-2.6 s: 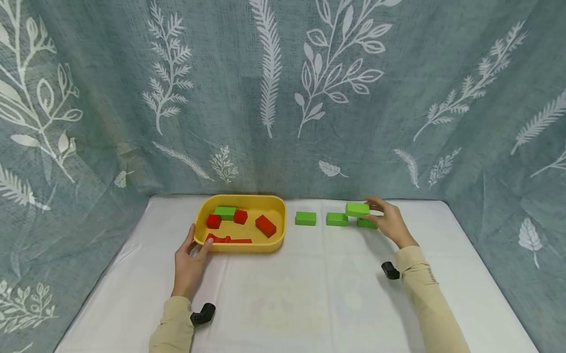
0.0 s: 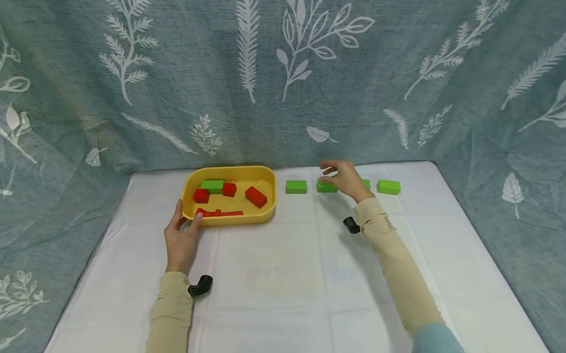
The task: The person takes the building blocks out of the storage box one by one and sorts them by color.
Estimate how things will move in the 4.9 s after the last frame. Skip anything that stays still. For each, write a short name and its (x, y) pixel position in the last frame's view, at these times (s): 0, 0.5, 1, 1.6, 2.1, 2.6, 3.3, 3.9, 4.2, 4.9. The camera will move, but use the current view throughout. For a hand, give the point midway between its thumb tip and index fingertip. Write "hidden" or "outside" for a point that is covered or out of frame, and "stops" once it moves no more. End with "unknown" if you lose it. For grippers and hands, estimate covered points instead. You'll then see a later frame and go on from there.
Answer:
green rectangular block: (212, 186) (212, 186) (212, 186) (212, 186) (212, 186) (212, 188) (220, 184) (240, 181) (245, 179) (271, 176)
right hand: (307, 172) (281, 172) (266, 176) (244, 181) (217, 184) (209, 186) (214, 178) (235, 174) (238, 172) (267, 170)

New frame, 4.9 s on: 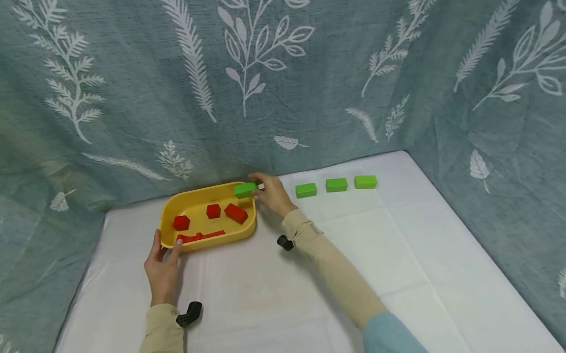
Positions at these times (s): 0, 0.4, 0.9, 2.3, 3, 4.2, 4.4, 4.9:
green rectangular block: (245, 189) (261, 187) (284, 184) (355, 173) (390, 172) (396, 181) stops
right hand: (240, 184) (257, 182) (278, 179) (348, 170) (383, 169) (390, 173) (384, 169) (364, 169)

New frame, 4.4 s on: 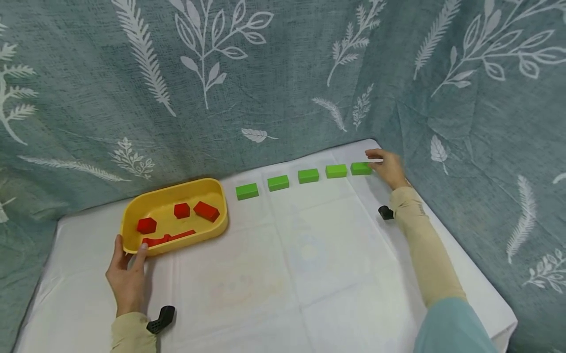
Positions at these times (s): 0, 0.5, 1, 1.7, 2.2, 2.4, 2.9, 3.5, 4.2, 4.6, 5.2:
thick red rectangular block: (206, 211) (206, 211) (206, 211) (206, 211) (206, 211) (203, 213) (202, 214) (200, 217) (229, 197) (243, 198) (253, 214)
right hand: (353, 159) (334, 160) (323, 164) (267, 173) (195, 207) (198, 210) (198, 217) (193, 209) (226, 186) (239, 187) (244, 204)

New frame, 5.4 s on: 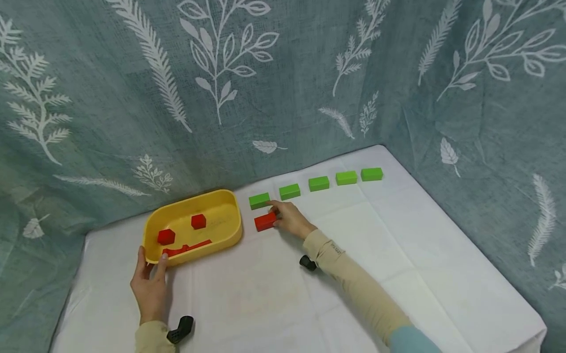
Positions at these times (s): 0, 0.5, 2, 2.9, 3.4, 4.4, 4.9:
thin red rectangular block: (199, 244) (199, 244) (200, 246) (210, 230) (272, 204) (299, 211) (299, 211)
right hand: (259, 212) (254, 205) (196, 235) (205, 220) (265, 199) (291, 203) (284, 197)

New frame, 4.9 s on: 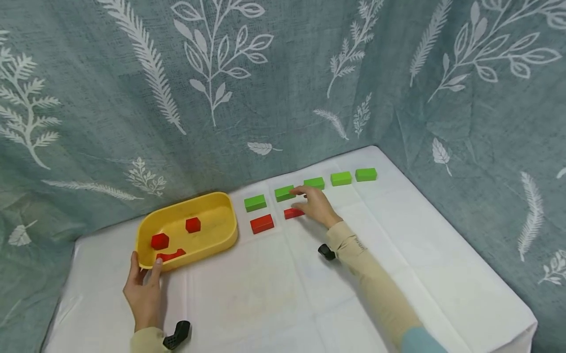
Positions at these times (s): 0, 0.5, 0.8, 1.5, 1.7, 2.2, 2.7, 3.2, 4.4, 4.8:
small red cube: (193, 225) (193, 225) (193, 225) (193, 225) (193, 225) (193, 224) (193, 224) (198, 221) (231, 211) (250, 205)
right hand: (279, 199) (245, 202) (219, 209) (191, 220) (187, 222) (186, 222) (184, 221) (187, 217) (223, 205) (241, 199)

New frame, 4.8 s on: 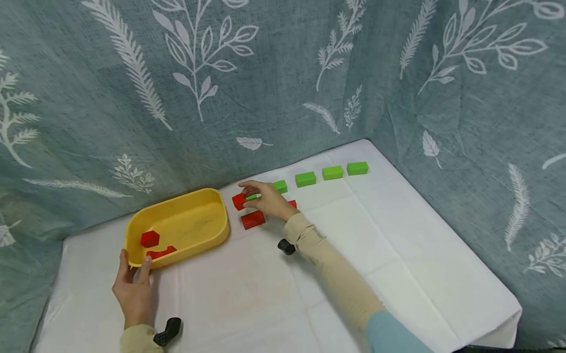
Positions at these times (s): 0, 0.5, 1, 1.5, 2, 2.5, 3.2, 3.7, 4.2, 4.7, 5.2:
small red cube: (240, 201) (267, 196) (297, 192) (304, 195) (308, 198) stops
right hand: (231, 196) (257, 192) (287, 188) (294, 190) (299, 193) (295, 192) (265, 191) (226, 204) (207, 211) (177, 226) (155, 242)

